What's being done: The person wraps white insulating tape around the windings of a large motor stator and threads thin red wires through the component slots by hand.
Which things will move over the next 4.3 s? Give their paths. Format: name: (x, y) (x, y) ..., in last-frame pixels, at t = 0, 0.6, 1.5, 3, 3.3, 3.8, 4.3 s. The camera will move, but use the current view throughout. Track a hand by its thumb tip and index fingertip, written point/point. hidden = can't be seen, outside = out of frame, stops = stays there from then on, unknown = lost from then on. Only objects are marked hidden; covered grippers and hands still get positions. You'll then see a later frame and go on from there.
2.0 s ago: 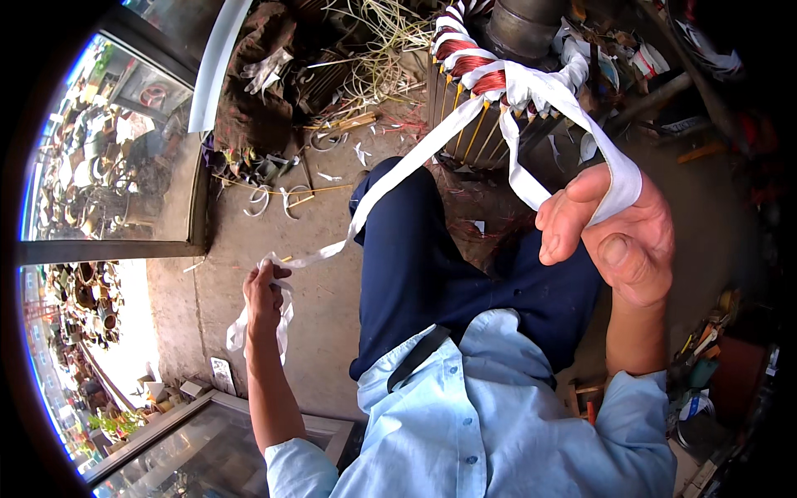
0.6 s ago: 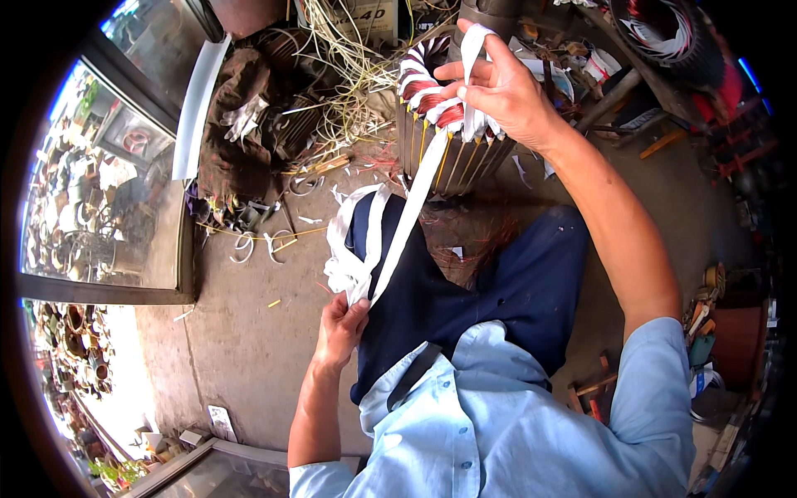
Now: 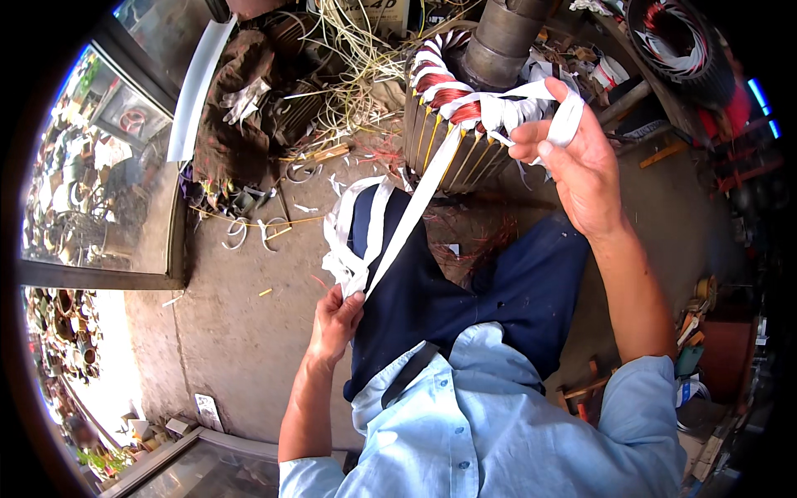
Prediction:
white insulating tape: (408, 218) (407, 223) (409, 220) (391, 207) (379, 225) (375, 242) (375, 241)
left hand: (362, 292)/(361, 297) (361, 294)/(360, 300) (360, 294)/(360, 298) (318, 304)/(319, 310) (302, 333)/(302, 336) (299, 370)/(297, 372) (292, 388)/(284, 390)
right hand: (546, 140)/(546, 87) (551, 169)/(542, 155) (562, 159)/(558, 152) (522, 89)/(529, 83) (501, 80)/(509, 77) (499, 96)/(493, 87) (483, 143)/(477, 121)

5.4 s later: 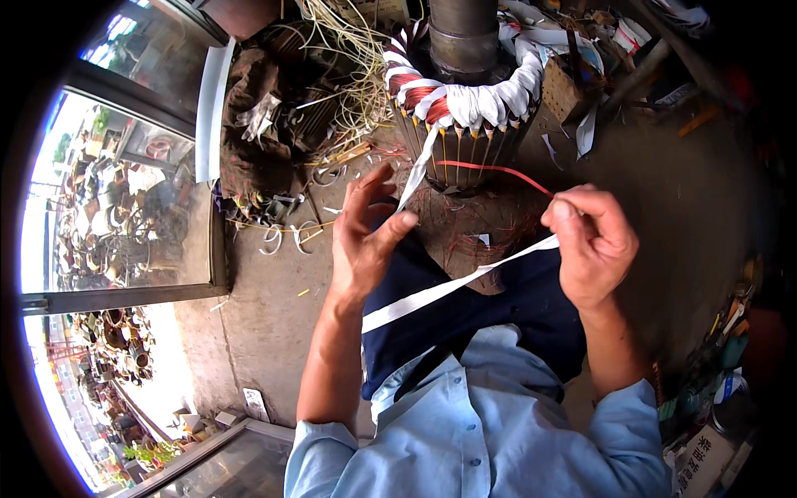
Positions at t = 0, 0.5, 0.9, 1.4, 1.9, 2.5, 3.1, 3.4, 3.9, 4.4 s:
white insulating tape: (436, 293) (498, 200) (502, 160) (455, 204) (425, 203) (366, 226) (373, 219) (395, 194) (364, 206) (379, 224)
thin red threading wire: (501, 169) (487, 43) (453, 73) (418, 109) (390, 140) hidden hidden hidden hidden hidden
left hand: (415, 213)/(387, 167) (481, 173)/(480, 178) (487, 187)/(485, 184) (433, 176)/(441, 177) (408, 164)/(419, 170) (227, 443)/(230, 443) (328, 169)/(333, 188) (406, 148)/(408, 160) (239, 410)/(244, 413) (244, 300)/(250, 314)
right hand: (555, 206)/(558, 202) (570, 51)/(570, 44) (521, 34)/(527, 33) (463, 74)/(469, 72) (454, 80)/(453, 60) (505, 176)/(491, 157) (469, 308)/(462, 292) (479, 343)/(473, 322) (445, 279)/(428, 252) (439, 304)/(423, 285)

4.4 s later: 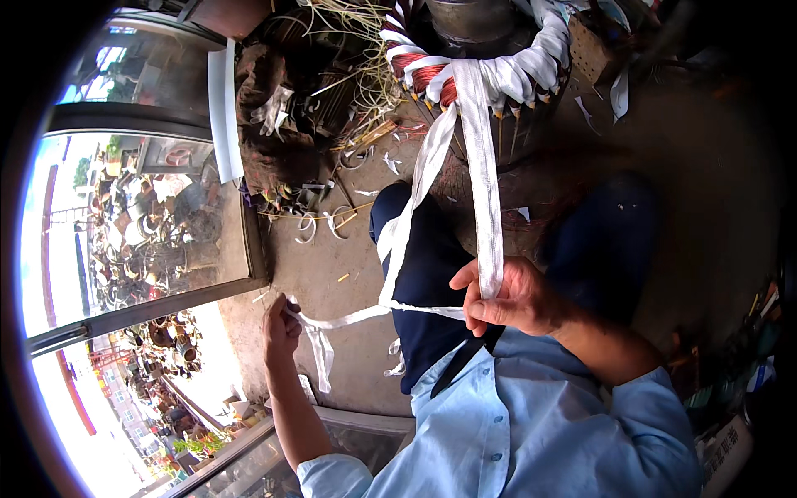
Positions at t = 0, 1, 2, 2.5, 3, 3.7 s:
white insulating tape: (408, 214) (392, 191) (430, 161) (423, 160) (394, 202) (414, 184)
left hand: (280, 299)/(287, 312) (282, 358)/(286, 363) (424, 119)/(430, 127) (413, 145)/(415, 152) (300, 364)/(303, 370) (372, 142)/(382, 145)
right hand: (472, 309)/(455, 287) (487, 288)/(468, 259) (519, 329)/(506, 297) (492, 330)/(476, 298) (477, 283)/(459, 253) (487, 369)/(470, 355)

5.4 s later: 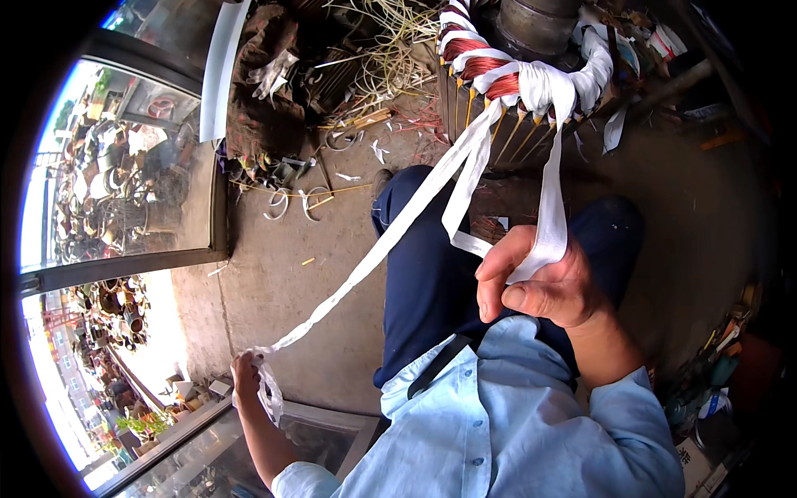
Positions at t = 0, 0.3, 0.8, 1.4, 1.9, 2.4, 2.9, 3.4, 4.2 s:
white insulating tape: (423, 197) (430, 174) (460, 144) (412, 195) (412, 189) (400, 200) (403, 193) (403, 200) (366, 203)
left hand: (250, 354)/(253, 358) (334, 172)/(345, 174) (423, 176)/(419, 187) (332, 298)/(334, 299) (338, 289)/(336, 297) (319, 291)/(322, 292) (302, 327)/(303, 329) (296, 358)/(298, 360) (165, 270)/(169, 282)
right hand: (508, 301)/(484, 275) (511, 360)/(488, 334) (542, 415)/(513, 371) (498, 13)/outside (597, 14)/outside outside outside (504, 48)/(501, 43) (493, 65)/(495, 40)

